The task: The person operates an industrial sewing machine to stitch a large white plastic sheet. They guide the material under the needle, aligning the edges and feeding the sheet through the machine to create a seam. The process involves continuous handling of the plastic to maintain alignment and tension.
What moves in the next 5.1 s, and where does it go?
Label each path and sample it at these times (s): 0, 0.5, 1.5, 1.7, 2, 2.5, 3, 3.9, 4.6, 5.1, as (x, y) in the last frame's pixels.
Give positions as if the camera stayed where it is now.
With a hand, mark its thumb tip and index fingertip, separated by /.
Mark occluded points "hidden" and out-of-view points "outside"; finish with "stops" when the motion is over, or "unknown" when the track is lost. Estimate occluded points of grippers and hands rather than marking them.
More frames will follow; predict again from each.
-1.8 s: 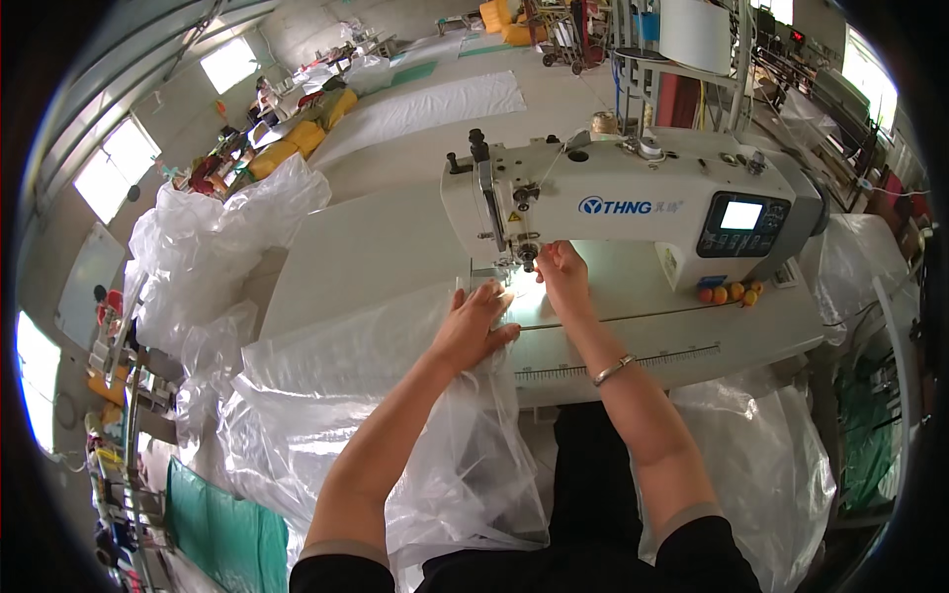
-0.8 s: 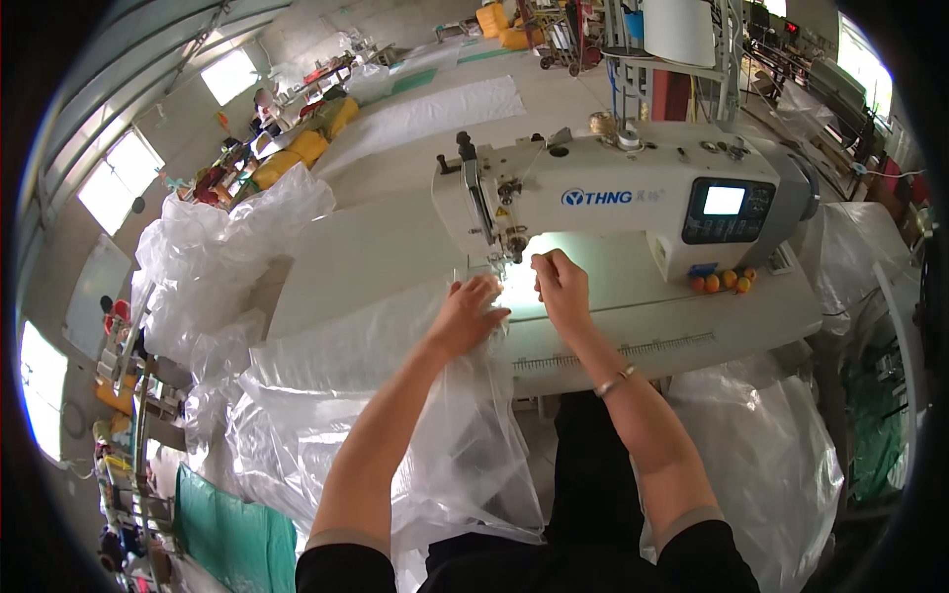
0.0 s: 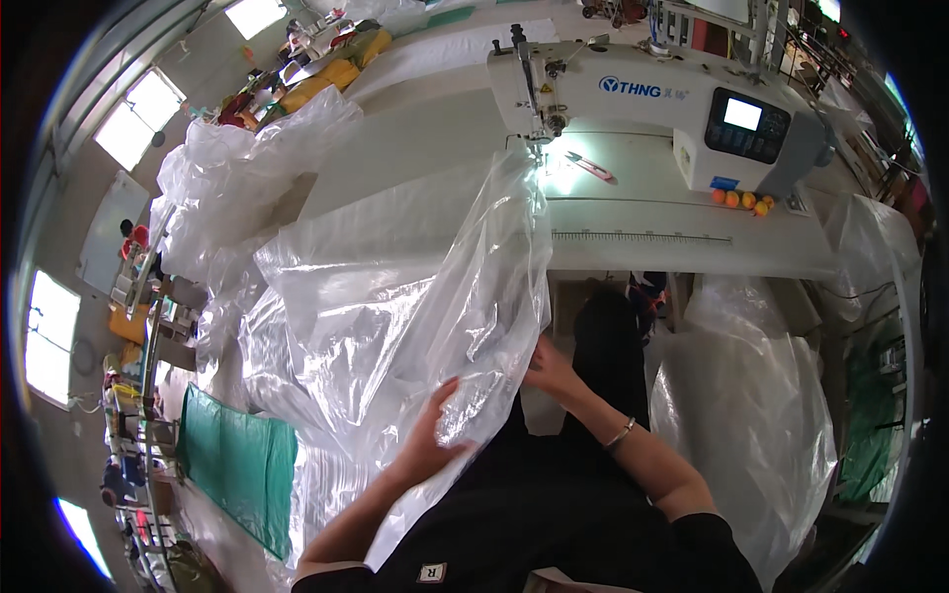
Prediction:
large translucent white plastic sheet: (403, 319) (379, 346) (380, 351) (372, 344) (369, 322) (378, 312) (383, 289) (388, 275) (382, 311) (377, 332)
left hand: (470, 432)/(460, 390) (393, 383)/(406, 370) (477, 415)/(482, 407) (473, 413)/(476, 404) (514, 429)/(504, 432) (515, 421)/(511, 419) (511, 366)/(516, 346) (454, 345)/(459, 314) (445, 391)/(444, 377) (475, 414)/(478, 410)
right hand: (512, 365)/(515, 336) (464, 424)/(457, 416) (451, 485)/(465, 475) (496, 426)/(497, 431) (486, 368)/(471, 368) (546, 265)/(555, 240) (532, 268)/(542, 244) (538, 239)/(548, 236) (478, 368)/(475, 365) (475, 457)/(472, 449)

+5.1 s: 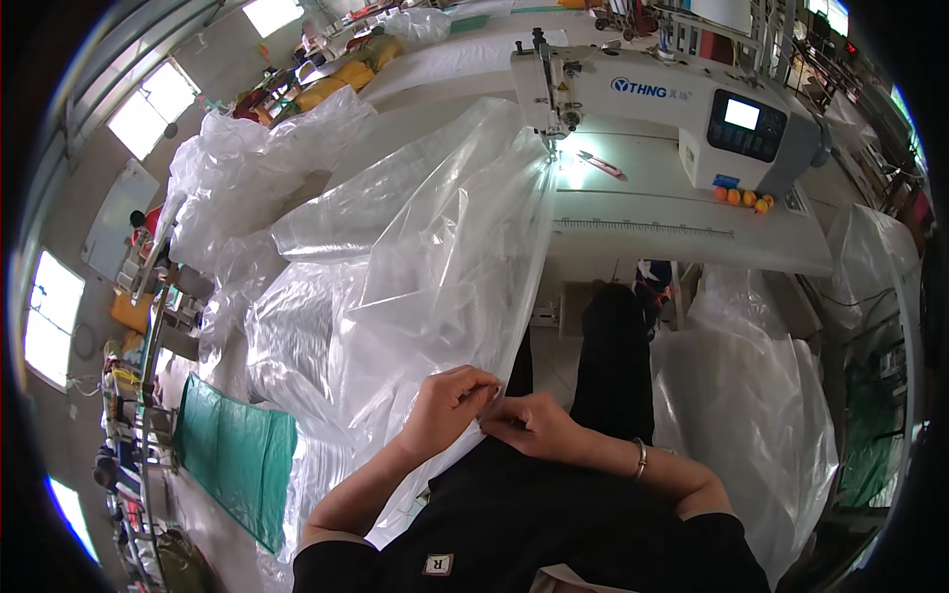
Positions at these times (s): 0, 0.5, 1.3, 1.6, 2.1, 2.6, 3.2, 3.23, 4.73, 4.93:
large translucent white plastic sheet: (400, 296) (396, 286) (406, 265) (401, 261) (415, 243) (420, 247) (408, 241) (406, 240) (425, 229) (421, 235)
left hand: (488, 388)/(492, 385) (455, 383)/(456, 378) (532, 419)/(540, 410) (520, 408)/(526, 396) (520, 344)/(524, 335) (567, 293)/(570, 288) (568, 236)/(576, 218) (562, 237)/(571, 221) (559, 289)/(571, 244) (560, 292)/(574, 251)
right hand: (486, 432)/(484, 424) (534, 316)/(522, 325) (559, 195)/(569, 190) (559, 206)/(562, 200) (565, 195)/(568, 194) (567, 195)/(570, 195) (553, 256)/(557, 237) (553, 260)/(557, 241) (577, 299)/(599, 312) (576, 214)/(592, 218)

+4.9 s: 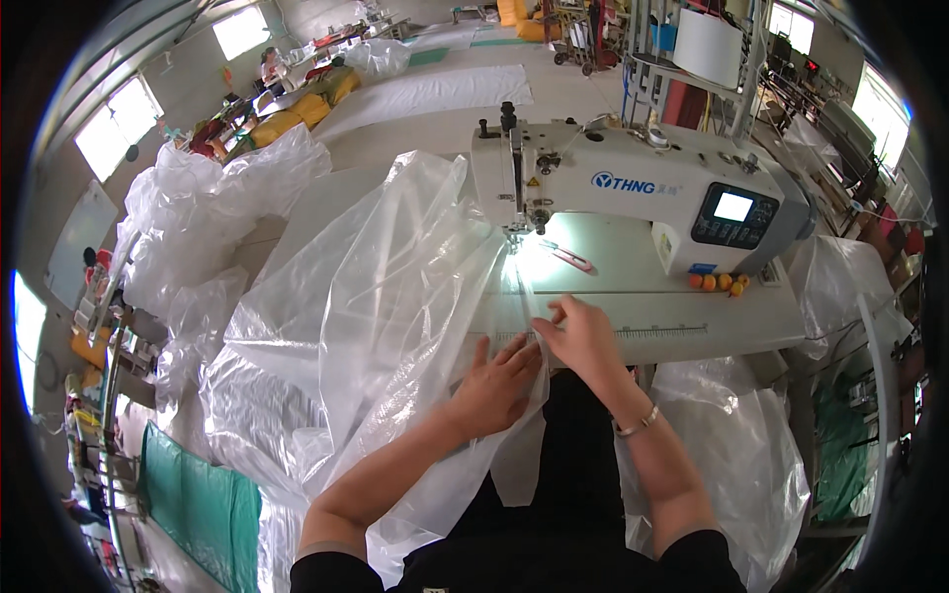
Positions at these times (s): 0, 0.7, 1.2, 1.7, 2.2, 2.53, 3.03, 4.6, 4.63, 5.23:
large translucent white plastic sheet: (371, 344) (372, 345) (364, 328) (366, 319) (363, 329) (377, 338) (391, 391) (372, 400) (371, 401) (308, 366)
left hand: (522, 400)/(537, 356) (519, 342)/(534, 324) (506, 308)/(519, 295) (501, 277)/(508, 272) (481, 291)/(494, 271) (382, 240)/(399, 210) (378, 446)/(379, 445) (339, 413)/(348, 409) (315, 406)/(322, 401) (265, 374)/(259, 360)
right hand: (540, 318)/(557, 320) (543, 350)/(544, 340) (512, 325)/(519, 315) (511, 293)/(516, 289) (512, 284)/(519, 281) (510, 285)/(514, 280) (547, 245)/(551, 250) (512, 456)/(510, 459) (498, 462)/(496, 465) (436, 451)/(458, 479)

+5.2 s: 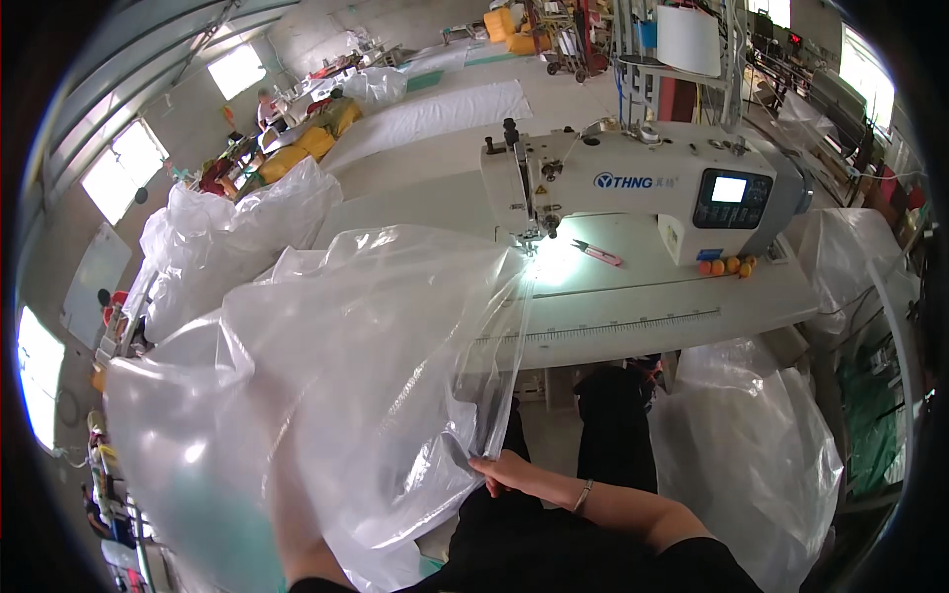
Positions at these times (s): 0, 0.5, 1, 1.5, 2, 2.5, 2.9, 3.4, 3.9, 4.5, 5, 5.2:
large translucent white plastic sheet: (341, 385) (368, 382) (368, 356) (379, 391) (388, 403) (405, 399) (405, 381) (406, 373) (403, 372) (404, 378) (404, 388) (404, 388)
left hand: (298, 396)/(292, 384) (352, 302)/(359, 278) (502, 440)/(502, 438) (428, 520)/(435, 499) (476, 535)/(484, 505) (511, 364)/(515, 327) (530, 295)/(533, 279) (528, 285)/(535, 266) (524, 284)/(531, 262) (533, 286)/(536, 273) stops
right hand: (471, 458)/(494, 485) (490, 457)/(511, 458) (454, 303)/(456, 275) (480, 475)/(481, 455) (512, 432)/(486, 435) (538, 448)/(518, 453) (552, 457)/(554, 464) (540, 277)/(551, 270) (542, 287)/(540, 281) (543, 408)/(551, 391) (572, 396)/(573, 385) (557, 373)/(558, 371)

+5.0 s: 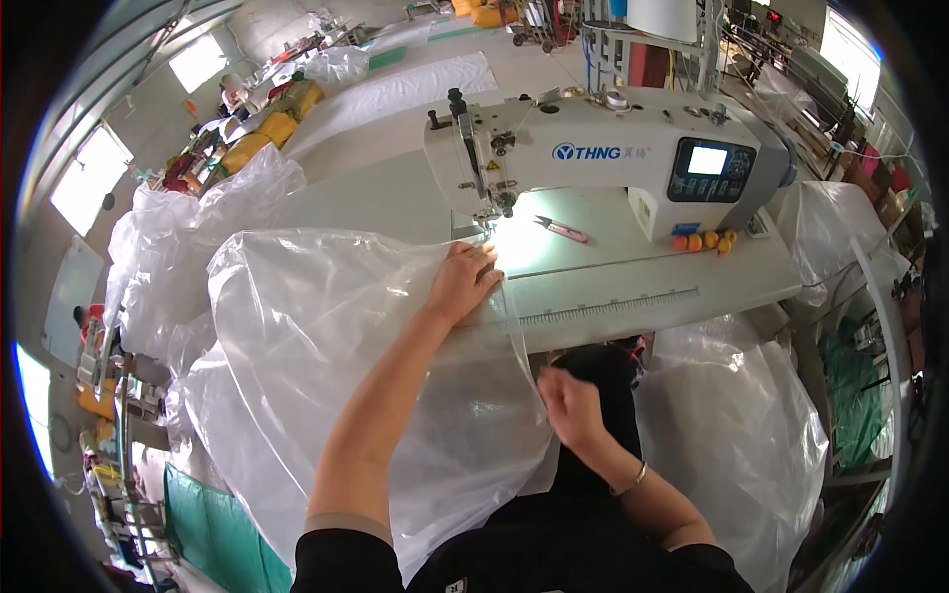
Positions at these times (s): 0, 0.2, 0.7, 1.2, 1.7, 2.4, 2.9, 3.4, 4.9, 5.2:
large translucent white plastic sheet: (363, 385) (363, 385) (361, 388) (354, 378) (352, 378) (345, 381) (341, 408) (358, 432) (362, 391) (358, 377)
left hand: (499, 276)/(497, 257) (496, 273)/(497, 256) (494, 273)/(494, 260) (486, 272)/(484, 250) (442, 491)/(438, 455) (404, 486)/(412, 473) (370, 486)/(386, 475) (476, 515)/(482, 506) (516, 496)/(507, 495) (424, 470)/(397, 436)
right hand: (539, 383)/(539, 370) (521, 360)/(523, 357) (521, 377)/(520, 340) (502, 367)/(504, 327) (492, 291)/(494, 279) (478, 385)/(479, 369) (445, 555)/(436, 551) (503, 575)/(496, 570) (515, 383)/(516, 352) (512, 378)/(509, 344)

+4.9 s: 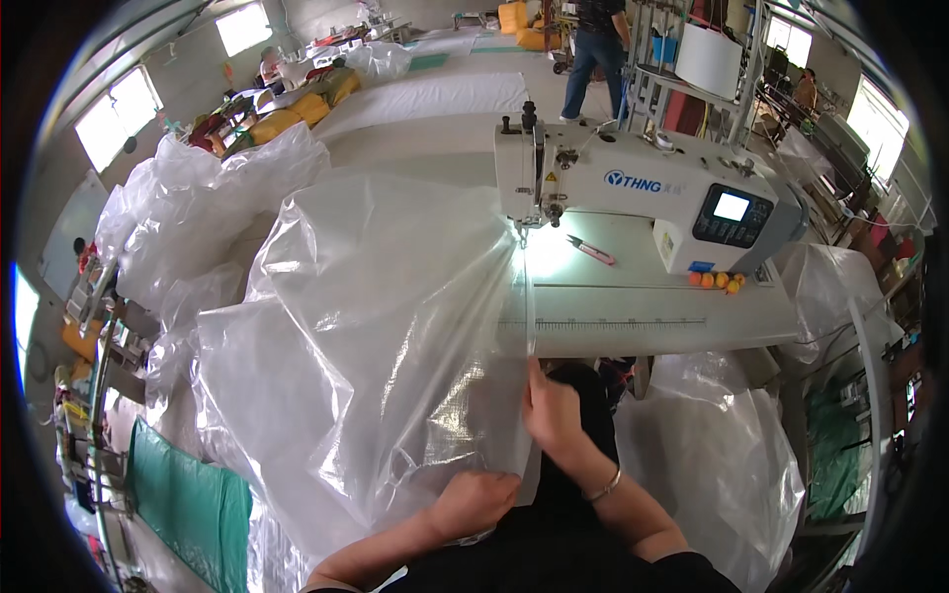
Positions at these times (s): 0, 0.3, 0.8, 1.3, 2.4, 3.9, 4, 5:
large translucent white plastic sheet: (378, 371) (380, 354) (376, 326) (352, 329) (357, 329) (351, 354) (353, 354) (358, 357)
left hand: (517, 495)/(508, 493) (432, 457)/(415, 417) (396, 341)/(371, 295) (374, 268)/(366, 250) (360, 425)/(354, 393) (477, 433)/(475, 421) (483, 434)/(481, 417) (505, 398)/(500, 389)
right hand: (529, 387)/(534, 357) (527, 381)/(530, 347) (526, 316)/(528, 297) (538, 276)/(541, 274) (492, 457)/(488, 465) (514, 467)/(510, 479) (514, 467)/(510, 479) (506, 471)/(509, 474)

